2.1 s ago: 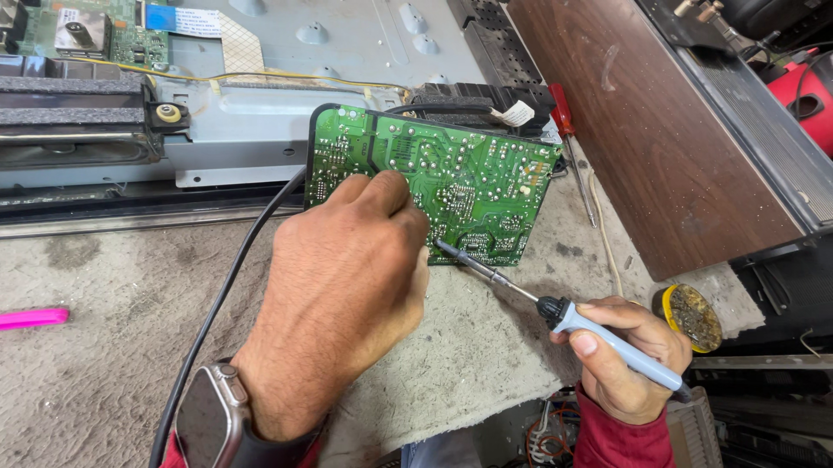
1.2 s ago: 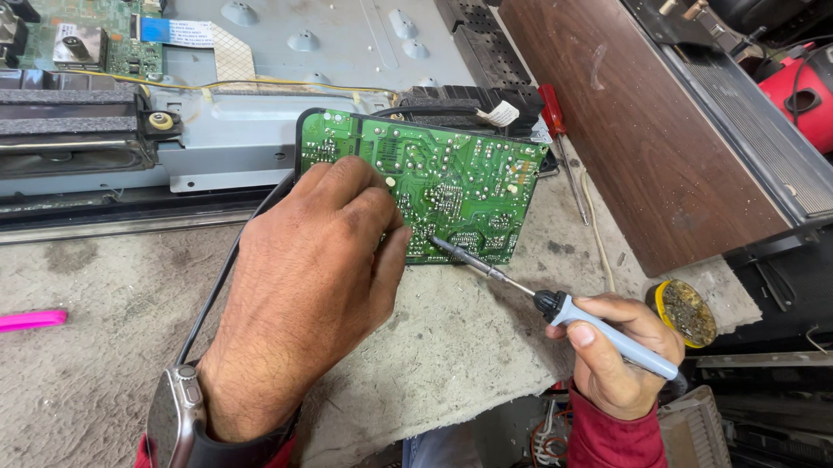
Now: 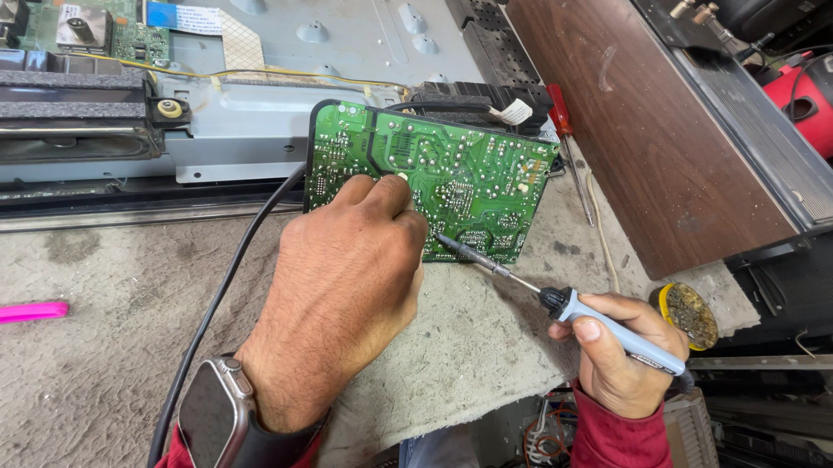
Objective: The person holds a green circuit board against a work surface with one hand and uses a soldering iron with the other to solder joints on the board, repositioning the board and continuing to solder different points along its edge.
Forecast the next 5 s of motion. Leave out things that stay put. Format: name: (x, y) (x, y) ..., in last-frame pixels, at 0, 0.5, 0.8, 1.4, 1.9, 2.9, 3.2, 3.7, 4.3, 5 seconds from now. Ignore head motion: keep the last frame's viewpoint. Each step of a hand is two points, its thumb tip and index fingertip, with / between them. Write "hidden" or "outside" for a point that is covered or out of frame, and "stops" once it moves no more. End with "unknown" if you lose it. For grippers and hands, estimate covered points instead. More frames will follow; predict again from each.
soldering iron with light blue handle: (565, 306) (565, 304) (564, 304) (566, 305) (550, 350) (565, 336) (559, 334) (544, 349) (549, 338) (548, 336)
right hand: (588, 320)/(586, 300) (588, 319)/(582, 303) (588, 319)/(583, 301) (588, 319)/(584, 302) (553, 361)/(578, 341) (582, 353)/(589, 329) (571, 347)/(582, 325) (542, 364)/(564, 342) (553, 354)/(573, 333) (554, 352)/(575, 331)

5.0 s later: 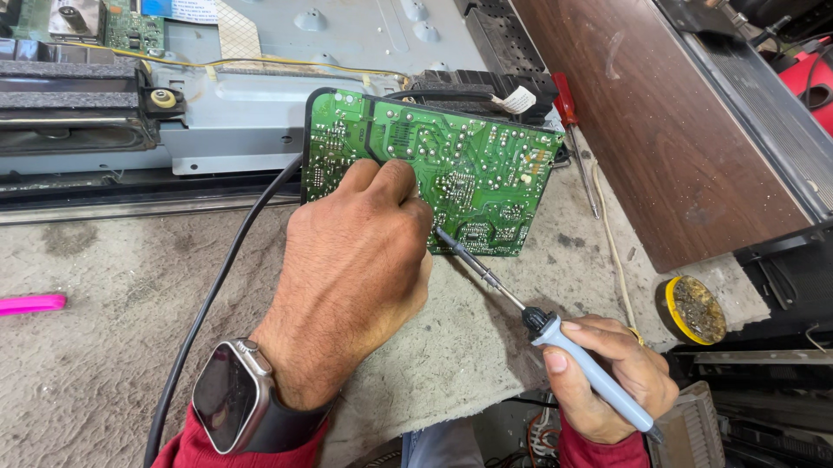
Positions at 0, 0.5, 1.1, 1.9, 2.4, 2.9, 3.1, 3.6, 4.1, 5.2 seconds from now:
soldering iron with light blue handle: (545, 329) (543, 330) (545, 356) (597, 313) (596, 308) (593, 313) (591, 313) (592, 316) (588, 325) (564, 328)
green circuit board: (428, 174) (426, 176) (437, 182) (450, 189) (451, 189) (440, 195) (436, 196) (439, 193) stops
left hand: (408, 248)/(405, 238) (411, 247)/(406, 240) (413, 236)/(403, 221) (426, 242)/(419, 234) (411, 246)/(394, 238) (405, 235)/(391, 234) (404, 233)/(387, 228) (401, 253)/(384, 258) (400, 258)/(380, 271) (390, 271)/(388, 270)
right hand: (551, 346)/(574, 324) (551, 346)/(573, 324) (544, 372)/(574, 351) (632, 337)/(624, 316) (633, 328)/(623, 309) (629, 335)/(619, 315) (628, 333)/(618, 316) (627, 338)/(620, 317) (625, 343)/(616, 326) (586, 343)/(589, 320)

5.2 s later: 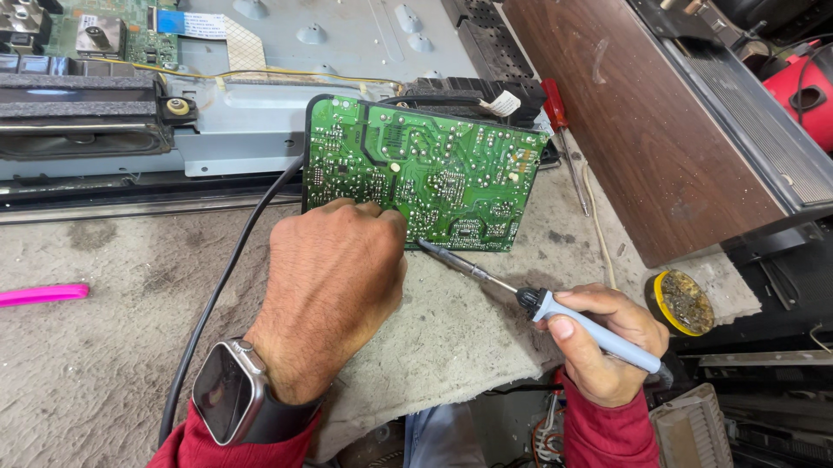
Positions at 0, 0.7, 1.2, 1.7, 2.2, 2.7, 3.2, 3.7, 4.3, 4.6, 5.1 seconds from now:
soldering iron with light blue handle: (540, 304) (542, 331) (505, 357) (521, 345) (530, 331) (529, 327) (528, 326) (595, 309) (561, 304) (556, 304) (554, 299)
green circuit board: (420, 175) (420, 175) (420, 177) (415, 180) (418, 179) (417, 175) (418, 177) (447, 187) (440, 173) stops
left hand: (380, 249)/(378, 249) (383, 256)/(380, 248) (376, 246)/(371, 248) (374, 239)/(362, 237) (376, 237)/(364, 233) (374, 235)/(362, 233) (384, 238)/(363, 237) (434, 261)/(413, 269) (418, 257)/(400, 262) (415, 255)/(398, 261) (411, 253)/(395, 260)
right hand: (559, 316)/(563, 297) (533, 336)/(550, 311) (496, 373)/(500, 356) (521, 368)/(517, 349) (529, 354)/(541, 332) (529, 349)/(541, 331) (530, 349)/(544, 331) (600, 334)/(627, 311) (564, 323)/(583, 303) (561, 322)/(579, 301) (560, 319)/(576, 291)

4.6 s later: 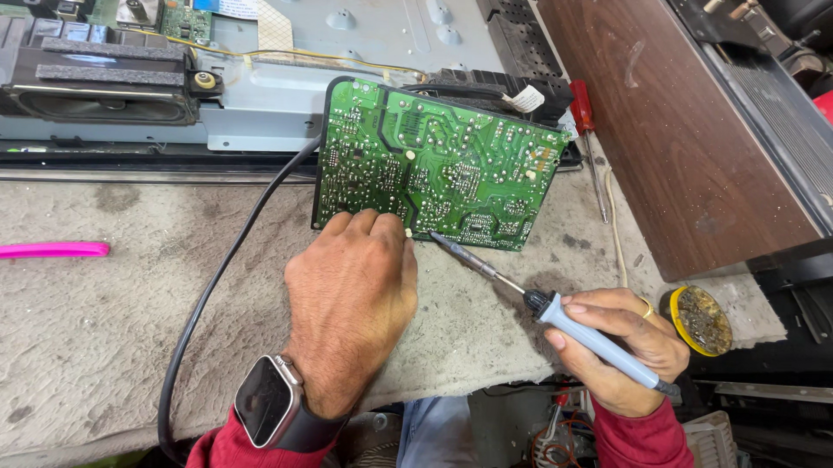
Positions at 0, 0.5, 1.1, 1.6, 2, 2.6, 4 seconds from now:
left hand: (406, 246)/(389, 251) (403, 244)/(387, 250) (405, 244)/(389, 250) (408, 242)/(394, 245) (404, 259)/(388, 258) stops
right hand: (553, 329)/(572, 308) (552, 325)/(571, 298) (560, 318)/(574, 289) (552, 321)/(571, 296) (554, 324)/(574, 300) (570, 324)/(583, 299) (559, 319)/(574, 293)

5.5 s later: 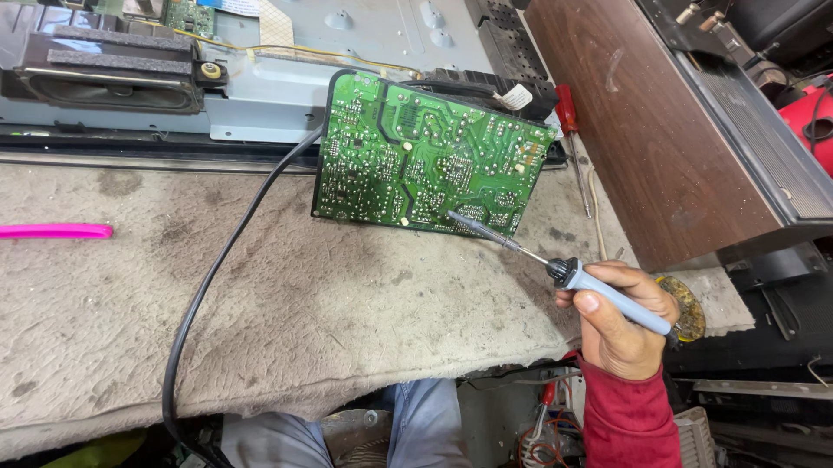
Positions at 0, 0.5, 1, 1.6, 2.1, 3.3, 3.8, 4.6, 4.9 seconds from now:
soldering iron with light blue handle: (568, 274) (569, 275) (577, 283) (549, 279) (530, 267) (522, 265) (518, 271) (516, 272) (542, 267)
green circuit board: (427, 156) (427, 156) (427, 156) (415, 152) (413, 141) stops
right hand: (586, 298)/(593, 272) (587, 298)/(593, 272) (603, 305)/(604, 282) (577, 297)/(575, 280) (551, 279)/(553, 264) (530, 285)/(543, 266) (525, 290)/(540, 273) (522, 293)/(539, 274) (549, 290)/(567, 272)

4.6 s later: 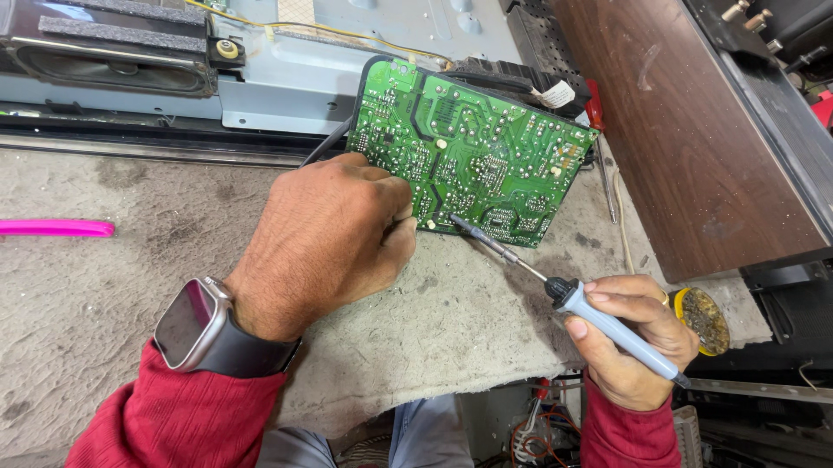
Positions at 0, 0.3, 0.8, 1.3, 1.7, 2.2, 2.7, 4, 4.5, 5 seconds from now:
soldering iron with light blue handle: (568, 295) (597, 291) (598, 297) (584, 297) (578, 298) (555, 328) (555, 325) (556, 325) (577, 320) (562, 320)
left hand: (397, 223)/(380, 227) (403, 231)/(386, 230) (412, 233)/(393, 236) (415, 231)/(395, 232) (414, 229)/(393, 231) (412, 233)/(393, 232) (415, 228)/(396, 231) (423, 218)/(403, 222) stops
right hand: (573, 318)/(595, 300) (604, 318)/(626, 300) (620, 323)/(625, 303) (597, 321)/(612, 304) (585, 320)/(607, 305) (550, 349)/(571, 344) (551, 346)/(572, 341) (550, 344)/(574, 341) (573, 341)/(602, 333) (558, 342)/(582, 337)

